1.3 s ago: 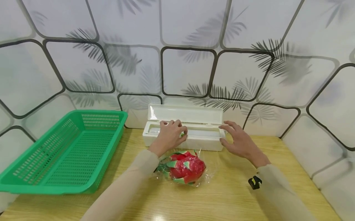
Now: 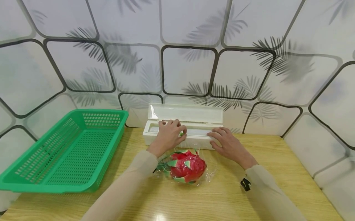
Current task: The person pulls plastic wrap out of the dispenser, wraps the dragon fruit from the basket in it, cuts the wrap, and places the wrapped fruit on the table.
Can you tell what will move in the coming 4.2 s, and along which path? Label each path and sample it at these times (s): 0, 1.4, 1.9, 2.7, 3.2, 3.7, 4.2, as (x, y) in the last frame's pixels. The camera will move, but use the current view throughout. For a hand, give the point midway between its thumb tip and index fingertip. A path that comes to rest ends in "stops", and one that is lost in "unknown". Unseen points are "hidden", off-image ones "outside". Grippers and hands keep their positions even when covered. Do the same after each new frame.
green cutter slider of the wrap dispenser: (182, 133) (181, 133) (177, 132) (175, 132) stops
left hand: (185, 134) (184, 133) (181, 133) (179, 133) stops

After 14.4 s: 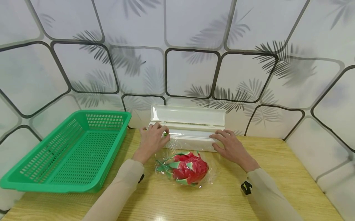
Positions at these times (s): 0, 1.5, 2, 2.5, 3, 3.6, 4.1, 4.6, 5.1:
green cutter slider of the wrap dispenser: (165, 134) (164, 134) (164, 134) (163, 134) (163, 134) (162, 134) (161, 134) (157, 134) (157, 134)
left hand: (168, 134) (168, 134) (167, 134) (167, 134) (166, 134) (165, 134) (164, 134) (161, 134) (160, 134)

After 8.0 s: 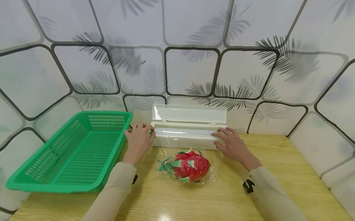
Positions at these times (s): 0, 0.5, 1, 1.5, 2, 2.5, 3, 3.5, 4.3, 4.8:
left hand: (154, 132) (161, 132) (164, 135) (166, 136) (176, 140) (182, 144) (178, 147) (180, 152) (178, 159) (183, 168)
right hand: (213, 139) (213, 138) (218, 135) (223, 132) (196, 158) (179, 170) (179, 160) (183, 158) (186, 146) (188, 151)

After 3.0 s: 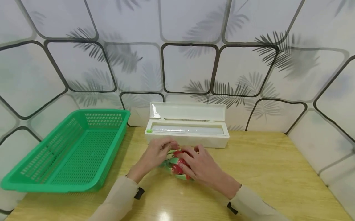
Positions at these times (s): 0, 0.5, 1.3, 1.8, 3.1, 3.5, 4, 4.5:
sheet of clear plastic wrap: (183, 163) (183, 162) (181, 164) (182, 163) (184, 159) (187, 159) stops
left hand: (176, 146) (178, 150) (176, 157) (181, 167) (170, 173) (186, 163) (185, 163) (187, 165)
right hand: (177, 159) (181, 157) (184, 145) (186, 149) (197, 137) (194, 139) stops

